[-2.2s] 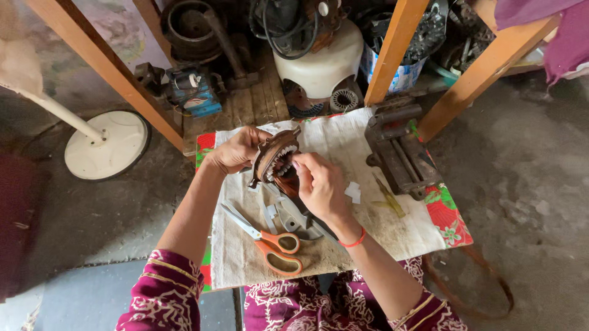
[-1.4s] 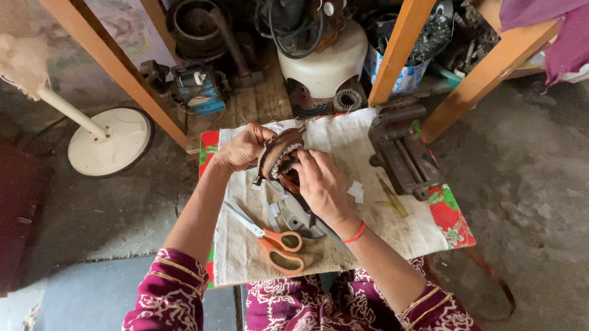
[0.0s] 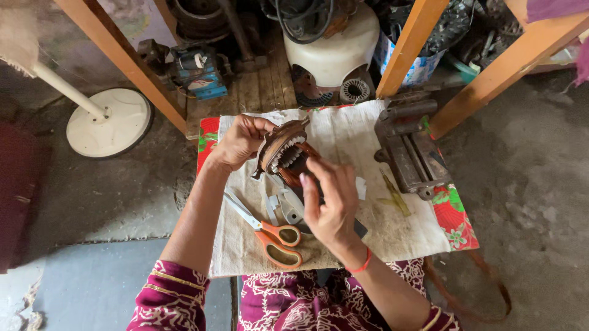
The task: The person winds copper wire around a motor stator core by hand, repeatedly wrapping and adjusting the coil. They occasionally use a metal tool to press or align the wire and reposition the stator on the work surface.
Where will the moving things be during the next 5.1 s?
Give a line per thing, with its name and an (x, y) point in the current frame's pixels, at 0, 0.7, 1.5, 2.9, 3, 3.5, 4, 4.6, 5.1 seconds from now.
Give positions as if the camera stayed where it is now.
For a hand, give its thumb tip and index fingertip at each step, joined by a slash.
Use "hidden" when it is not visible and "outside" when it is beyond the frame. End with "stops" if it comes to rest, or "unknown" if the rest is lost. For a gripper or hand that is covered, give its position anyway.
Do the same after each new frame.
copper wire coil: (295, 170) (309, 163) (304, 170) (303, 164) (303, 164) (309, 163) stops
right hand: (304, 175)/(309, 158) (291, 184)/(294, 172) (283, 189)/(294, 170) (290, 178)/(296, 181) (290, 177)/(295, 179) (286, 178)/(291, 181) (274, 190)/(290, 175) (280, 179)/(294, 179) (287, 177)/(293, 179)

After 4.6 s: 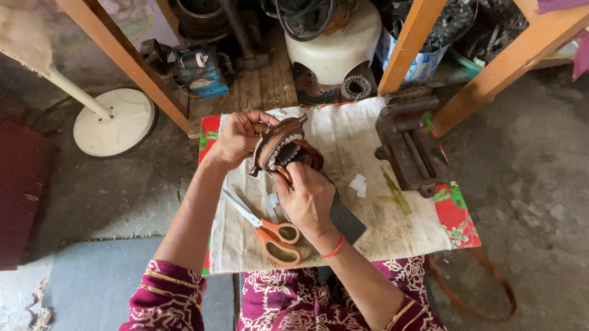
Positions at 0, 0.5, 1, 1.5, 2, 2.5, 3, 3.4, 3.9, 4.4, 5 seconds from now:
left hand: (273, 144)/(278, 124) (266, 146)/(278, 126) (266, 147)/(279, 123) (263, 148)/(275, 127) (266, 147)/(278, 119) (266, 145)/(267, 118) (265, 145)/(264, 121) (265, 149)/(269, 126) (263, 152)/(274, 126) (266, 143)/(266, 123) (264, 140)/(254, 119)
right hand: (275, 173)/(288, 174) (281, 171)/(287, 173) (281, 171)/(286, 173) (278, 170)/(283, 176) (280, 170)/(285, 175) (273, 171)/(276, 170) stops

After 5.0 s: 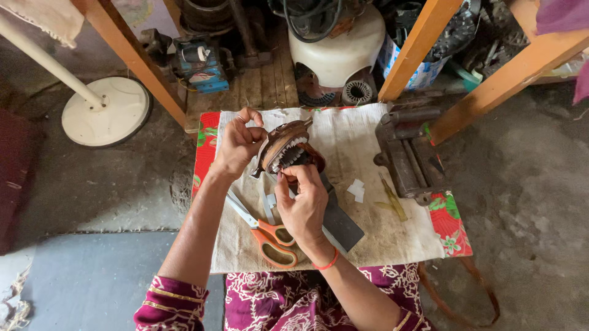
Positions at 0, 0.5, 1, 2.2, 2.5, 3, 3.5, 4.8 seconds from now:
left hand: (270, 144)/(261, 123) (268, 148)/(273, 128) (266, 153)/(270, 123) (262, 148)/(256, 126) (264, 155)/(261, 129) (266, 150)/(260, 131) (262, 156)/(268, 128) (264, 154)/(272, 143)

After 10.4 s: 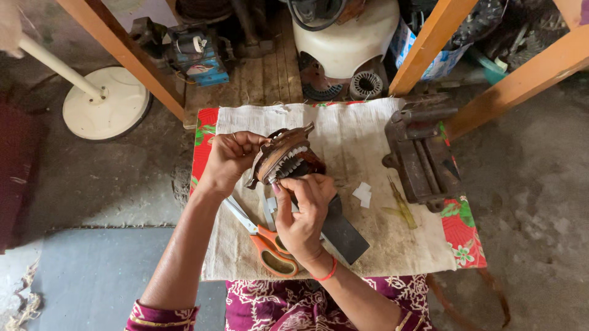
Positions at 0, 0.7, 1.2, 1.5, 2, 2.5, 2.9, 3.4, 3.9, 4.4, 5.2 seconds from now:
left hand: (262, 156)/(268, 144) (260, 151)/(268, 142) (263, 161)/(266, 151) (263, 152)/(264, 148) (261, 155)/(263, 149) (257, 161)/(262, 147) (253, 156)/(263, 144) (261, 156)/(262, 146) stops

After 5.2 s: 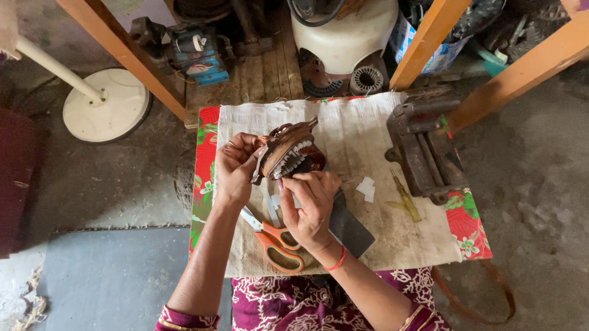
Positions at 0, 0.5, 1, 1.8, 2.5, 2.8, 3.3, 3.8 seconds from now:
left hand: (264, 148)/(262, 144) (263, 150)/(260, 145) (262, 150)/(260, 144) (262, 160)/(261, 148) (259, 158)/(259, 146) stops
right hand: (282, 186)/(283, 181) (279, 184)/(286, 180) (285, 182)/(286, 183) (279, 181)/(285, 180) (281, 183)/(292, 192) (278, 186)/(288, 187) (278, 185)/(279, 178) (278, 182)/(281, 184)

